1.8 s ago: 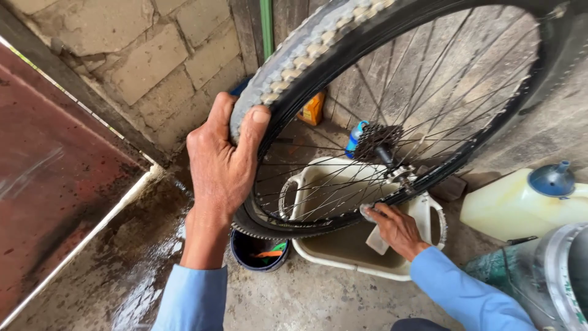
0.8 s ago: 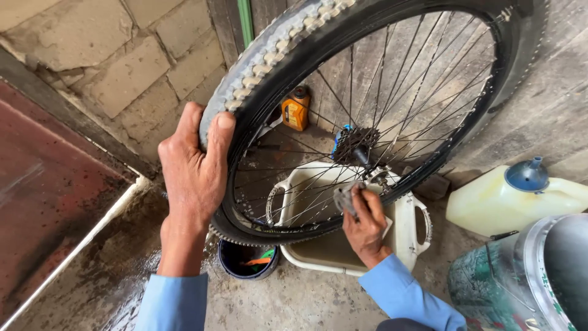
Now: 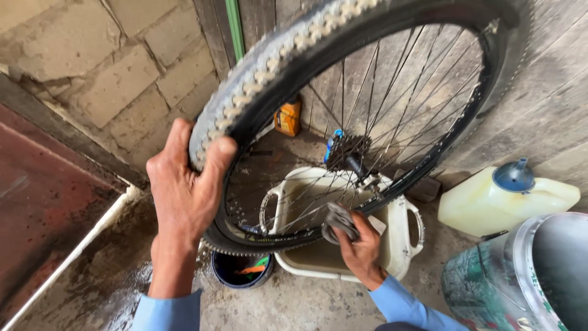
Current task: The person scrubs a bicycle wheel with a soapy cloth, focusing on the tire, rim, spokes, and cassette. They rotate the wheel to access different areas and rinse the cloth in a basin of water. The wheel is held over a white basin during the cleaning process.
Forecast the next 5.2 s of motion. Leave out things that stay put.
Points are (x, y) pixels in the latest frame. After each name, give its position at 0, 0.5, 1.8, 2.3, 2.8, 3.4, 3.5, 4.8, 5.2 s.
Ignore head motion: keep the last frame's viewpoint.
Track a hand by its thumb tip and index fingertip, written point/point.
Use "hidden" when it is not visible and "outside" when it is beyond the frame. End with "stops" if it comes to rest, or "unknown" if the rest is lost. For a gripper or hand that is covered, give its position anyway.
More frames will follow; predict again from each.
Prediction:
bicycle wheel with knobby tire: (358, 147) (354, 142) (312, 110) (300, 125) (303, 142) (320, 147) (298, 159) (249, 134) (300, 123)
grey cloth: (339, 223) (420, 162) outside outside (262, 15) (228, 12) (216, 16) (495, 12) (504, 36)
left hand: (227, 134)/(205, 144) (244, 155)/(217, 163) (213, 273)/(201, 260) (276, 299)/(266, 276) (296, 291)/(285, 263) (309, 248)/(294, 71) (326, 239)/(389, 24) (253, 69)/outside (125, 136)/(58, 83)
right hand: (336, 227)/(342, 208) (432, 154)/(421, 149) outside outside (360, 100)/(356, 102) (388, 40)/(376, 40) (406, 33)/(393, 31) (494, 20)/(484, 7) (502, 33)/(501, 23)

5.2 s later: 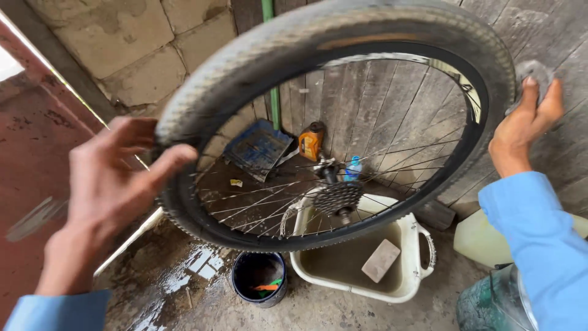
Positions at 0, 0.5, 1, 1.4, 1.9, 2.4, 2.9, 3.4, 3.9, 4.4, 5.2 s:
bicycle wheel with knobby tire: (335, 152) (373, 167) (380, 161) (362, 163) (357, 166) (353, 165) (370, 162) (375, 168) (356, 167) (334, 174) (360, 166)
grey cloth: (531, 81) (525, 131) (526, 145) (351, 274) (298, 199) (265, 244) (360, 120) (331, 132) (295, 309) (283, 303) (266, 295)
left hand: (192, 155)/(149, 112) (316, 154)/(281, 124) (304, 131)/(273, 110) (296, 150)/(272, 108) (252, 172)/(256, 183) (253, 169)/(254, 183) (247, 165)/(247, 182) (242, 170)/(245, 184) (255, 168)/(254, 181) (264, 178)/(261, 191) (258, 177)/(259, 187)
right hand: (529, 79)/(527, 69) (527, 115)/(531, 100) (532, 139)/(548, 136) (349, 276)/(352, 257) (298, 203)/(305, 187) (275, 247)/(272, 238) (370, 124)/(376, 120) (354, 135)/(354, 127) (315, 304)/(294, 289) (250, 272)/(242, 260) (263, 303)/(256, 291)

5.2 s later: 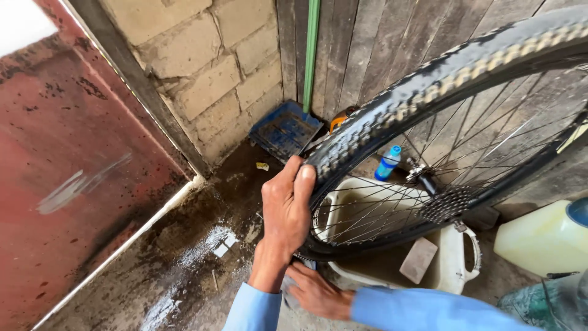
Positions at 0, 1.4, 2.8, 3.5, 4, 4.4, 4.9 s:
grey cloth: (294, 287) (326, 261) (437, 227) (505, 187) outside (527, 75) (539, 148)
left hand: (308, 168)/(306, 178) (285, 164)/(280, 183) (284, 162)/(277, 183) (280, 160)/(274, 181) (284, 161)/(283, 181) (286, 162)/(281, 183) (279, 162)/(274, 183)
right hand: (291, 295)/(284, 282) (337, 265)/(328, 252) (442, 230)/(444, 223) (515, 178)/(527, 178) (587, 77)/outside (540, 81)/(564, 70) (548, 141)/(565, 132)

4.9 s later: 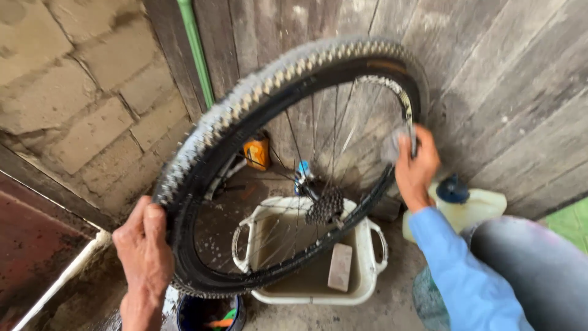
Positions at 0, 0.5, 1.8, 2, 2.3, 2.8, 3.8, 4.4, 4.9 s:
grey cloth: (399, 144) (377, 159) (389, 159) (352, 189) (381, 178) (377, 193) (344, 223) (329, 248) (308, 255)
left hand: (151, 205)/(158, 226) (152, 205)/(160, 228) (148, 206)/(156, 232) (148, 204)/(151, 233) (145, 207)/(153, 232) (139, 210)/(149, 237) (134, 209)/(147, 234) (136, 214)/(152, 232) (141, 208)/(142, 234)
right hand: (403, 138)/(412, 128) (377, 153)/(380, 143) (387, 160)/(387, 149) (362, 198)/(363, 185) (380, 174)/(387, 167) (377, 186)/(382, 179) (345, 222)/(352, 217) (327, 240)/(331, 231) (306, 253)/(308, 246)

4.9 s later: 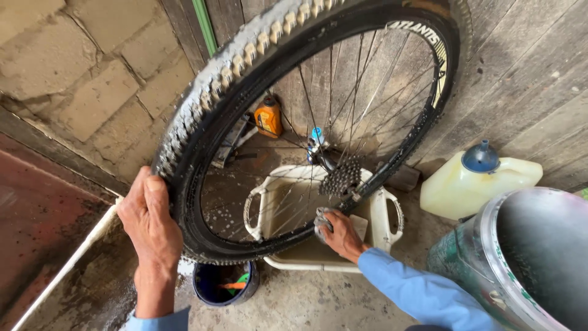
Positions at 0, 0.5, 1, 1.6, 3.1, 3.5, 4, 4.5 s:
bicycle wheel with knobby tire: (320, 143) (322, 144) (324, 147) (325, 141) (324, 139) stops
grey cloth: (322, 223) (319, 228) (303, 248) (290, 236) (311, 184) (237, 203) (288, 132) (350, 139)
left hand: (151, 176)/(155, 202) (155, 177)/(158, 202) (162, 178)/(169, 198) (176, 173)/(183, 194) (197, 166)/(198, 183) stops
right hand: (320, 222)/(322, 215) (322, 222)/(323, 215) (301, 250)/(302, 239) (298, 241)/(289, 223) (318, 186)/(305, 163) (258, 201)/(237, 195) (305, 143)/(294, 118) (358, 137)/(358, 113)

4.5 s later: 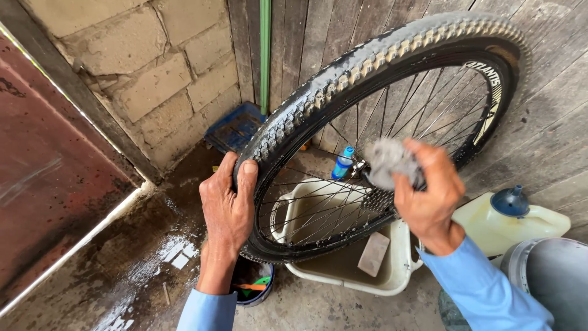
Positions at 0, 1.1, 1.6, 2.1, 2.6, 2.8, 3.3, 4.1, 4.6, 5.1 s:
grey cloth: (392, 163) (431, 121) (393, 146) (366, 191) (327, 255) (327, 253) (298, 250) (312, 255) (341, 248) (318, 243)
left hand: (250, 161)/(245, 175) (241, 161)/(235, 179) (242, 162)/(236, 177) (239, 162)/(233, 179) (247, 161)/(240, 178) (245, 161)/(239, 179) (237, 162)/(230, 182) (235, 158)/(228, 177) (240, 160)/(233, 177) (238, 163)/(231, 182)
right hand: (399, 163)/(406, 141) (431, 120)/(441, 111) (407, 145)/(405, 129) (380, 198)/(378, 183) (336, 247)/(326, 242) (332, 250)/(324, 242) (307, 261)/(296, 247) (315, 255)/(312, 240) (339, 246)/(340, 236) (323, 255)/(318, 232)

